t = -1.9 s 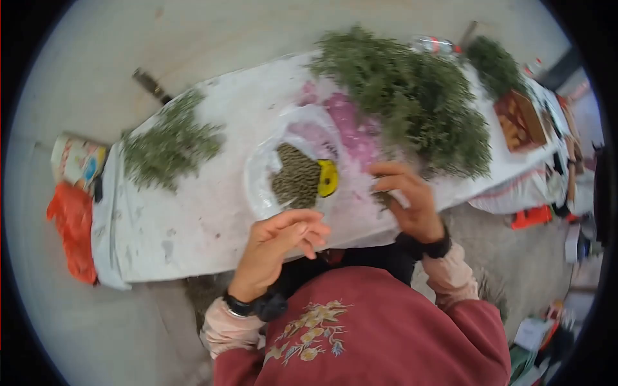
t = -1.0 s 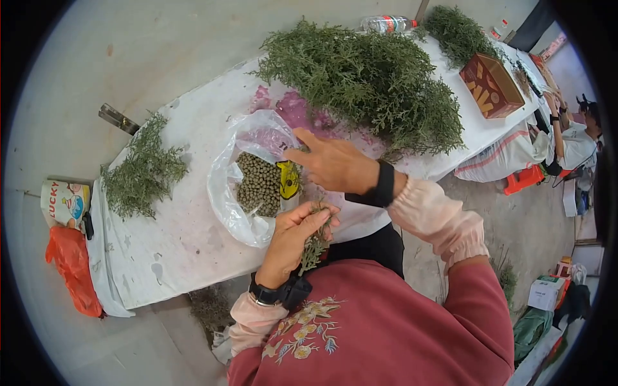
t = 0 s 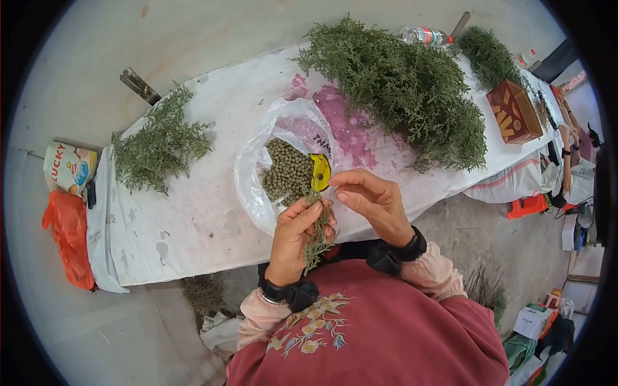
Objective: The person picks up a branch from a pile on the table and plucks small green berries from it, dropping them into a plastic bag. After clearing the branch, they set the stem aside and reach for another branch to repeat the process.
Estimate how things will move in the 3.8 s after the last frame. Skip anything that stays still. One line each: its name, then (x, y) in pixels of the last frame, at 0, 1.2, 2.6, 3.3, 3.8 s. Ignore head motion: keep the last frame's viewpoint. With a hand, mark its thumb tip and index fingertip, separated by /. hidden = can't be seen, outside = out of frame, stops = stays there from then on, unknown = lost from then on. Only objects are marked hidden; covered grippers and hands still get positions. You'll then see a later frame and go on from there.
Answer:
green leafy sprig: (316, 236) (349, 231) (352, 225) (338, 222) (323, 229)
left hand: (316, 203)/(326, 205) (320, 206)/(320, 194) (297, 194)/(292, 188) (279, 189)/(286, 187) (283, 202)/(290, 197)
right hand: (345, 198)/(337, 185) (342, 208)/(329, 208) (337, 202)/(334, 202) (323, 196)/(319, 195) (310, 205)/(305, 204)

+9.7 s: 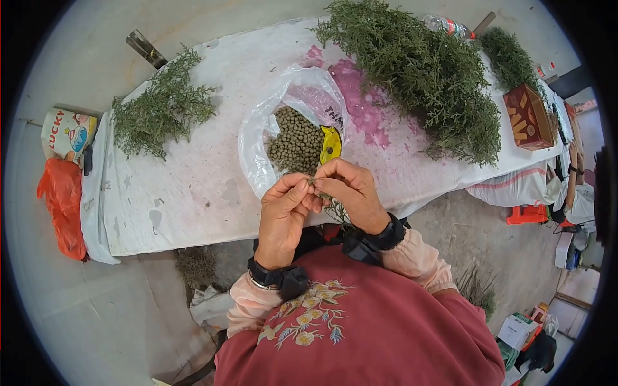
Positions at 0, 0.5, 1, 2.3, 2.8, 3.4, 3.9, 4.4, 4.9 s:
green leafy sprig: (335, 207) (334, 211) (336, 213) (173, 173) (122, 142) hidden hidden hidden hidden
green leafy sprig: hidden hidden hidden hidden hidden hidden hidden (392, 167) (374, 193)
left hand: (300, 182)/(306, 179) (300, 184)/(306, 181) (302, 186)/(307, 183) (155, 162)/(167, 154) (99, 148)/(105, 147) (152, 169)/(154, 149) (390, 205)/(395, 188) (386, 173)/(383, 162) (385, 186)/(390, 180)

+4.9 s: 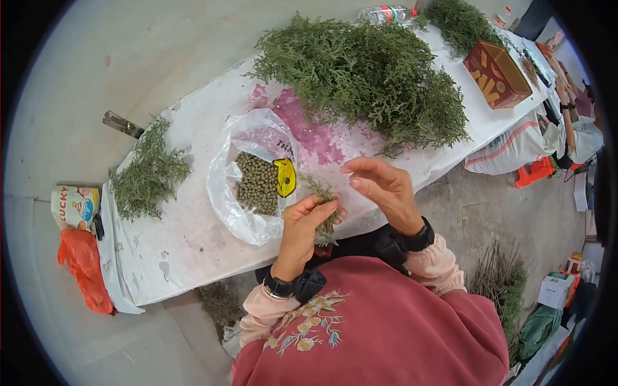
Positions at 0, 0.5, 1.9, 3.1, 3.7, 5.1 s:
green leafy sprig: (323, 212) (322, 235) (317, 245) (308, 232) (306, 238) (303, 237)
left hand: (331, 203)/(337, 196) (330, 217)/(334, 211) (281, 219)/(280, 218) (258, 207)/(264, 200) (260, 211)/(267, 203) (265, 216)/(269, 205)
right hand: (355, 188)/(348, 171) (314, 201)/(310, 189) (294, 228)/(287, 218) (290, 202)/(286, 202) (285, 210)/(284, 209) (281, 209)/(280, 210)

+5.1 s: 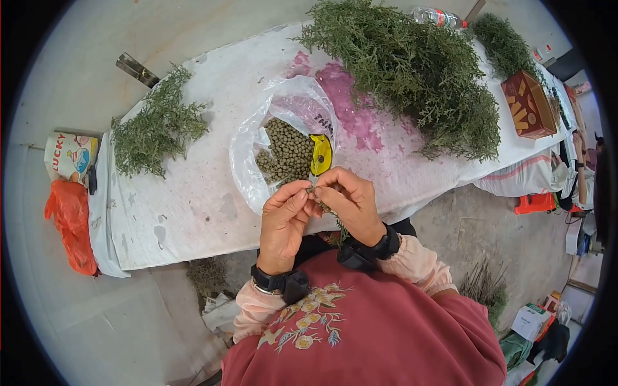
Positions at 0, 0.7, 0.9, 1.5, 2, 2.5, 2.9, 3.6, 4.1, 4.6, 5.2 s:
left hand: (299, 194)/(306, 182) (300, 194)/(305, 187) (300, 194)/(306, 189) (299, 196)/(306, 191) (300, 196)/(307, 191) (302, 197)/(308, 192) (301, 198)/(307, 195) (304, 200)/(310, 196) (307, 199)/(312, 195) stops

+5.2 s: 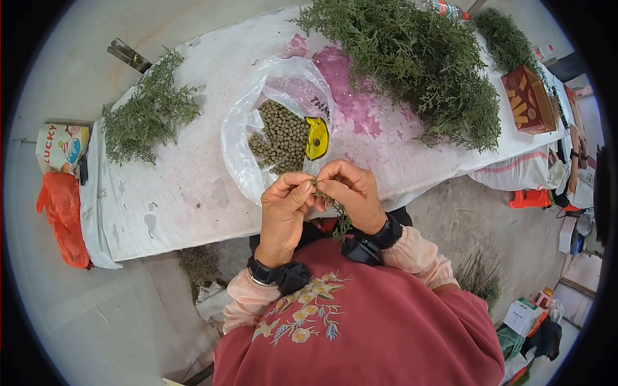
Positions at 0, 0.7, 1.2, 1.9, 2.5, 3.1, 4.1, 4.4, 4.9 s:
green leafy sprig: (341, 216) (343, 215) (304, 182) hidden hidden hidden hidden hidden hidden
green leafy sprig: hidden hidden hidden hidden hidden hidden (435, 199) (393, 190) (338, 178)
tangled clump of green sprigs: hidden hidden hidden hidden hidden (382, 82) (387, 111) (371, 117) (371, 117)
left hand: (305, 184)/(311, 180) (311, 185)/(315, 182) (311, 198)/(314, 166) (103, 160)/(115, 141) (335, 214)/(345, 195) (383, 187)/(389, 177) (386, 133)/(378, 123) (392, 174)/(398, 162) (341, 177)/(348, 169)

